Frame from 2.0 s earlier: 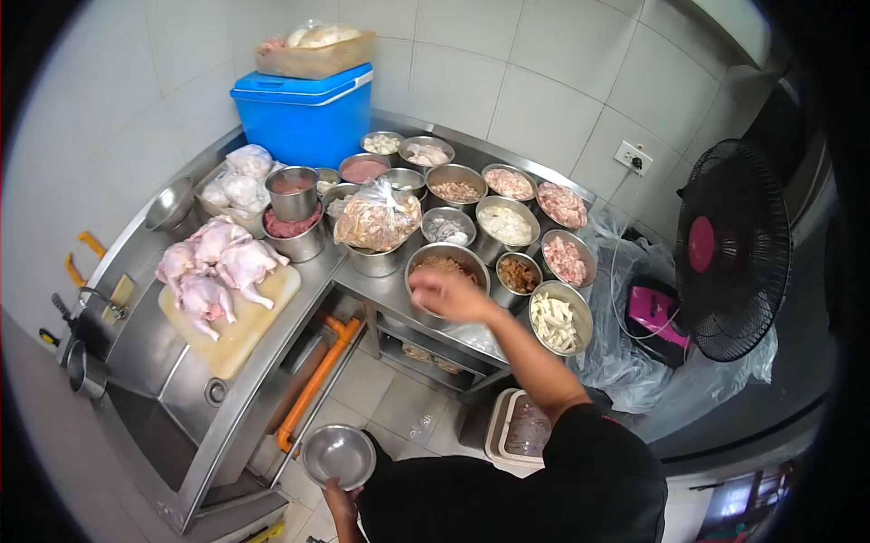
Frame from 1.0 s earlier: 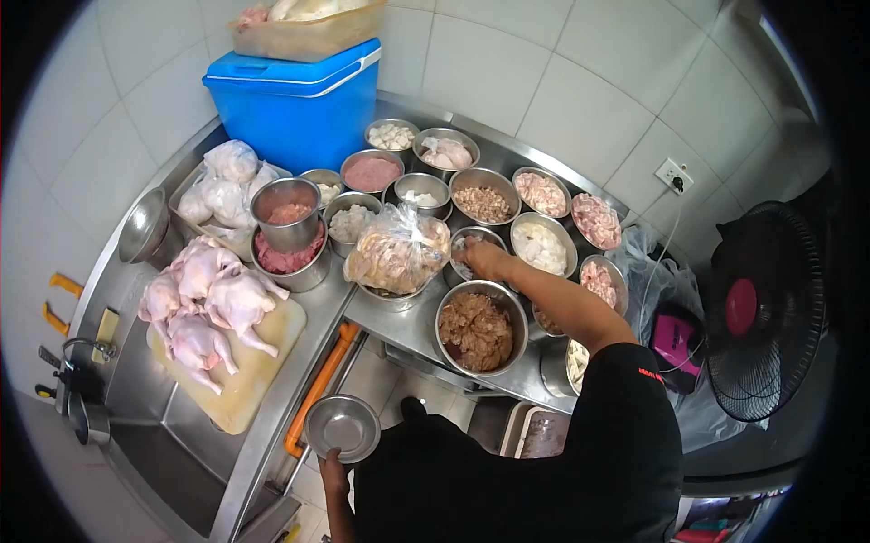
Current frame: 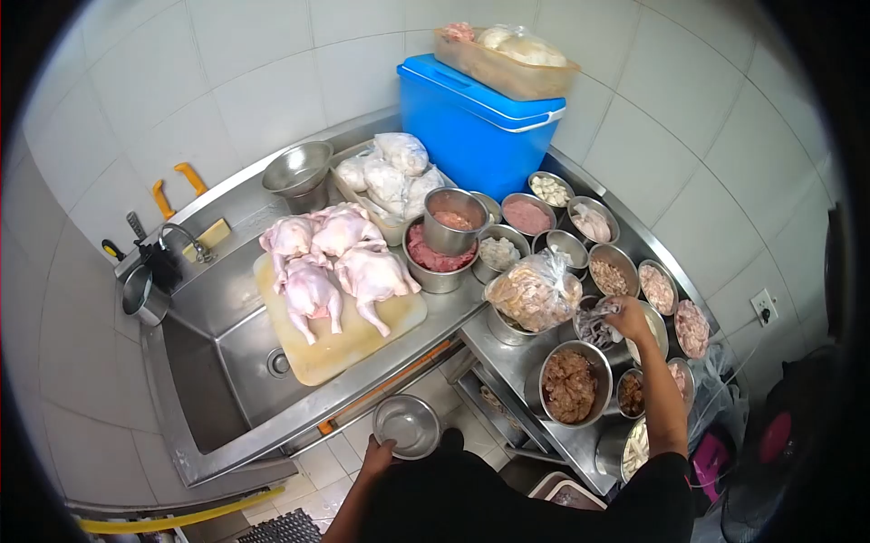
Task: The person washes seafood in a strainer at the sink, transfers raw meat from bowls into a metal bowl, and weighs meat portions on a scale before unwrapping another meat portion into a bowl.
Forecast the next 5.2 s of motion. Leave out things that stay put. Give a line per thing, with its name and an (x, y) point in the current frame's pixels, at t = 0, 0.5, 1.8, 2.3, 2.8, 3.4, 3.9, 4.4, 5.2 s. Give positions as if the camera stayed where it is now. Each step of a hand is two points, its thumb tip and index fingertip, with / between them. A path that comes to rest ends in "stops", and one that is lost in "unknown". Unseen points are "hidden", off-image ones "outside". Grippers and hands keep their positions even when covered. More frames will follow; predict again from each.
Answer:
shallow steel mixing bowl: (405, 426) (416, 425) (422, 429) (481, 423) (510, 443) (560, 414) (320, 400) (263, 374) (344, 342)
steel pot of squid: (598, 323) (594, 317) (593, 320) (590, 322) (606, 311) (638, 289) (382, 305) (274, 253) (379, 256)
left hand: (395, 441)/(387, 435) (403, 442)/(400, 430) (406, 436)/(411, 431) (454, 429)/(459, 426) (487, 442)/(485, 446) (529, 403)/(530, 399) (295, 422)/(303, 419) (238, 383)/(248, 398) (254, 296)/(261, 299)
right hand: (606, 319)/(606, 304) (586, 342)/(588, 321) (615, 307)/(616, 308) (607, 310)/(614, 310) (629, 307)/(635, 311) (672, 290)/(682, 302) (426, 269)/(449, 272) (318, 235)/(326, 243) (420, 252)/(429, 263)

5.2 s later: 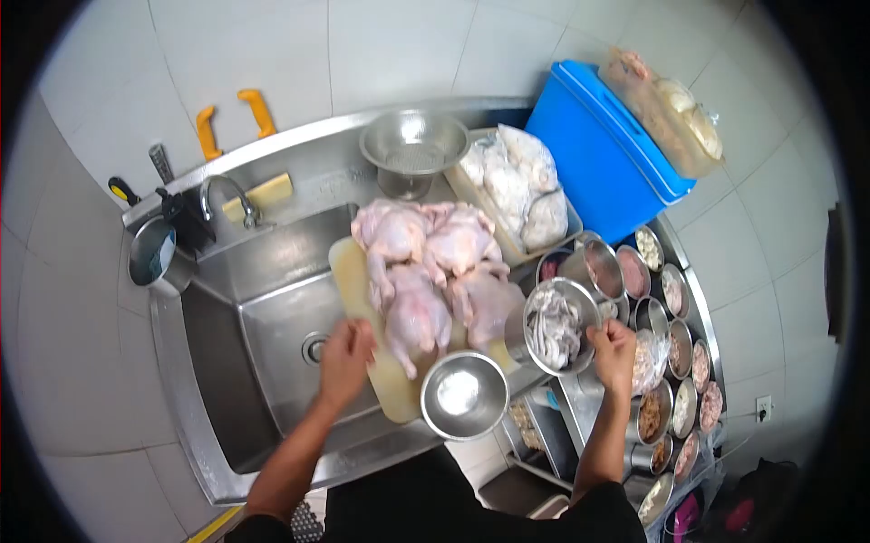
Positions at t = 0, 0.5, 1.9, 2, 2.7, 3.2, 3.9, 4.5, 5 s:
steel pot of squid: (557, 326) (552, 332) (297, 327) stops
round steel strainer: (413, 141) (404, 140) (298, 333) (298, 334) (282, 339) (288, 336) (300, 342) stops
left hand: (367, 329)/(369, 330) (368, 154)/(370, 155) (288, 357)/(286, 359) (289, 357)/(288, 360) (259, 362)/(263, 366) (247, 381)/(250, 383) (229, 376)/(231, 370) (270, 290)/(273, 290) (284, 347)/(275, 321)
right hand: (593, 329)/(601, 346) (589, 336)/(595, 352) (305, 309)/(316, 315) (295, 284)/(302, 291) (297, 319)/(297, 321) (301, 354)/(302, 353) (271, 299)/(270, 303) (297, 377)/(298, 372) (481, 455)/(480, 439)

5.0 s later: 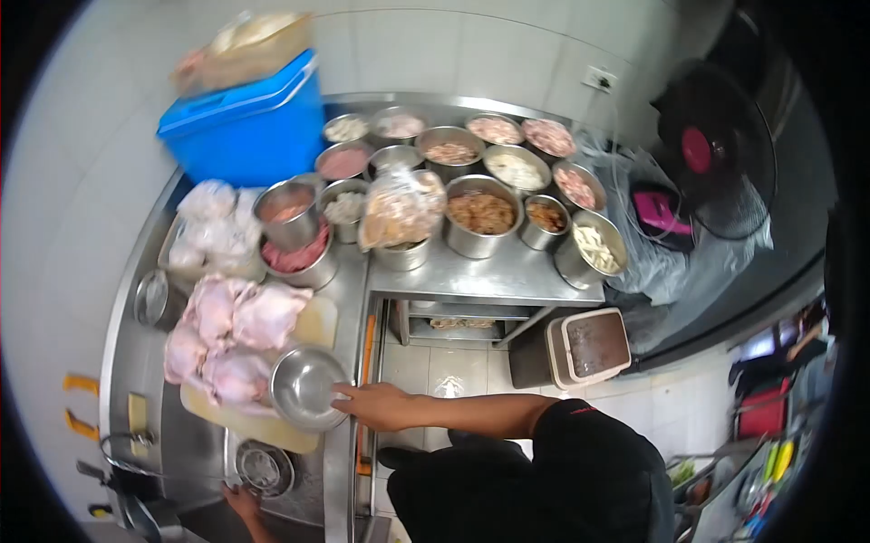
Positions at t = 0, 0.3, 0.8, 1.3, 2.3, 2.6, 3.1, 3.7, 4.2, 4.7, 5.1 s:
shallow steel mixing bowl: (310, 388) (321, 386) (452, 375) (454, 364) (412, 383) (421, 385) (437, 369) (427, 377) (436, 373) (441, 380) (448, 376)
left hand: (241, 484)/(223, 477) (291, 454)/(297, 448) (459, 402)/(455, 388) (454, 386)/(443, 363) (411, 399)/(390, 390) (423, 397)/(401, 391) (444, 379)/(419, 366) (433, 376)/(414, 369) (436, 373)/(420, 369) (441, 388)/(424, 382) (441, 392)/(418, 394)
right hand: (359, 415)/(341, 407) (373, 419)/(369, 411) (571, 390)/(565, 378) (574, 413)/(578, 406) (584, 200)/(575, 171) (585, 206)/(571, 169) (578, 196)/(573, 177) (566, 185)/(563, 175) (555, 187)/(559, 168) (552, 175)/(552, 172) (548, 166)/(548, 161)

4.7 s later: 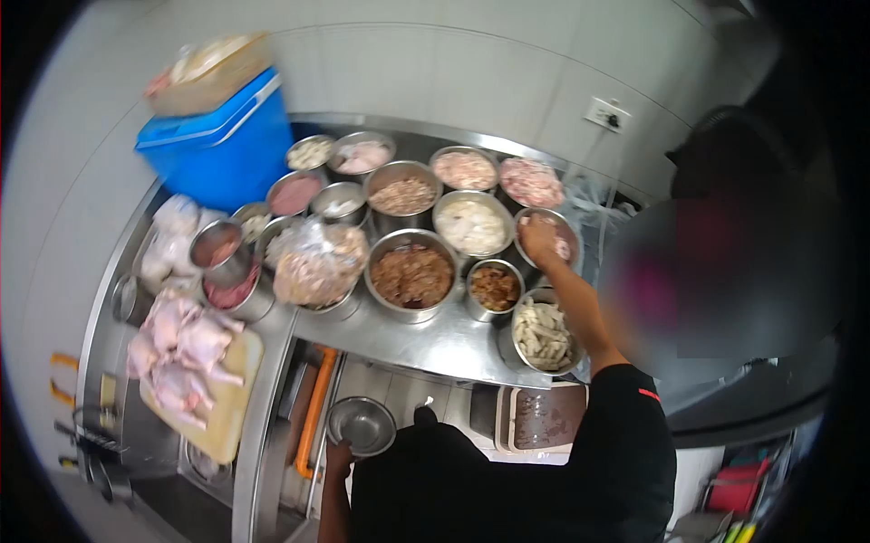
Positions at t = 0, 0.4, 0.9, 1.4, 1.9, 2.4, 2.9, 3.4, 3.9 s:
shallow steel mixing bowl: (360, 426) (357, 431) (360, 430) (361, 430) (372, 411) (474, 303) (463, 290) (439, 317) (439, 329)
handful of raw pink meat slices: hidden hidden hidden hidden (534, 227) (550, 222) (464, 293) (440, 320) (441, 331)
left hand: (350, 439)/(340, 426) (343, 444)/(329, 437) (346, 442)/(330, 439) (344, 439)/(331, 436) (350, 421)/(347, 409) (441, 299)/(455, 301) (431, 294)/(447, 290) (403, 322)/(417, 312) (404, 334)/(416, 320)
right hand: (523, 232)/(526, 227) (524, 218)/(527, 210) (526, 215)/(530, 217) (527, 222)/(528, 218) (530, 227)/(535, 225) (550, 234)/(539, 220) (547, 265)/(561, 261) (542, 268)/(550, 260) (541, 228)/(547, 227)

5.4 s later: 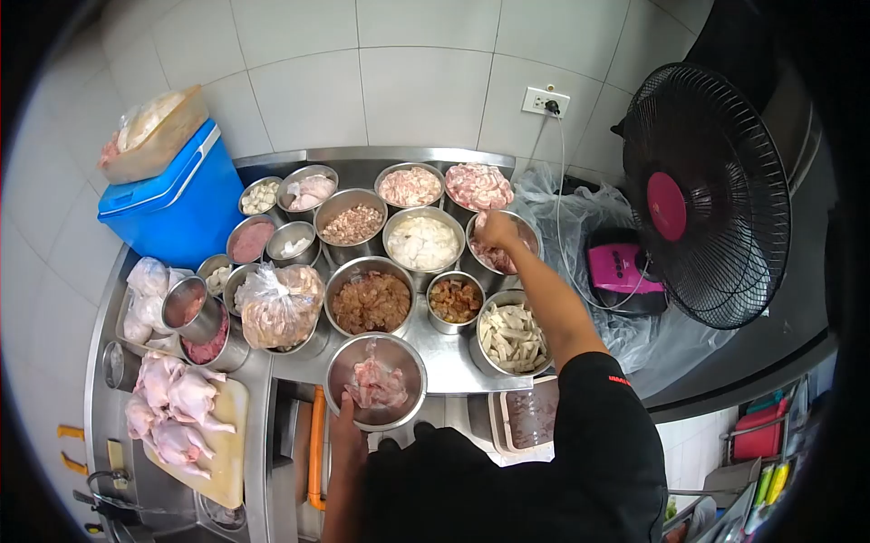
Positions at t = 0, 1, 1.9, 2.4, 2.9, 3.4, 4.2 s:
shallow steel mixing bowl: (375, 381) (412, 328) (380, 351) (378, 349) (366, 353) (357, 360) (370, 364)
handful of raw pink meat slices: (377, 383) (408, 339) hidden hidden hidden hidden hidden
handful of raw pink meat slices: (481, 224) (428, 313) hidden hidden hidden hidden hidden
left hand: (344, 394)/(350, 381) (369, 335)/(392, 325) (339, 362)/(357, 350) (340, 361)/(355, 348) (330, 364)/(343, 351) (328, 367)/(333, 348) (338, 375)/(349, 361)
right hand: (478, 233)/(489, 224) (437, 314)/(433, 307) (521, 267)/(523, 252) (480, 260)/(473, 253) (483, 257)/(476, 245) (484, 253)/(470, 242) (491, 260)/(490, 258)

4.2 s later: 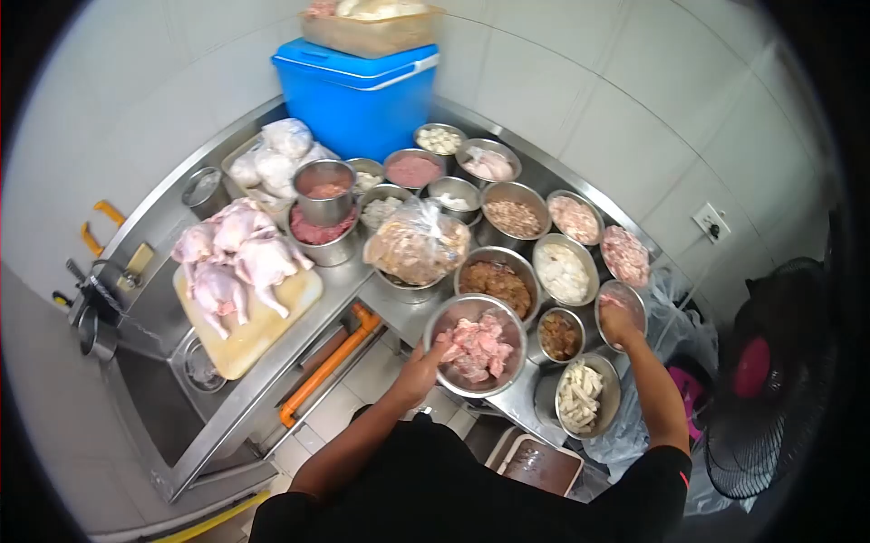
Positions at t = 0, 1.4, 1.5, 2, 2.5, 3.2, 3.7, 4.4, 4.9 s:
shallow steel mixing bowl: (474, 345) (473, 354) (471, 354) (485, 355) (547, 332) (501, 320) (499, 310) (498, 299) (524, 289)
handful of raw pink meat slices: hidden hidden hidden (633, 289) (544, 321) hidden hidden hidden hidden
handful of fatty raw meat: hidden hidden hidden hidden hidden (623, 239) (622, 240) (625, 240) (661, 234)
left hand: (443, 336)/(455, 330) (441, 348)/(454, 342) (437, 349)/(453, 345) (451, 346)/(469, 343) (526, 316)/(536, 324) (467, 305)/(478, 302) (466, 296)/(474, 294) (466, 288)/(474, 286) (496, 275)/(507, 276)
right hand: (602, 323)/(602, 321) (605, 314)/(604, 311) (605, 315)/(605, 313) (621, 293)/(622, 293) (535, 332)/(546, 314) (614, 252)/(632, 231) (620, 249)/(628, 232) (626, 250)/(628, 236) (655, 236)/(658, 229)

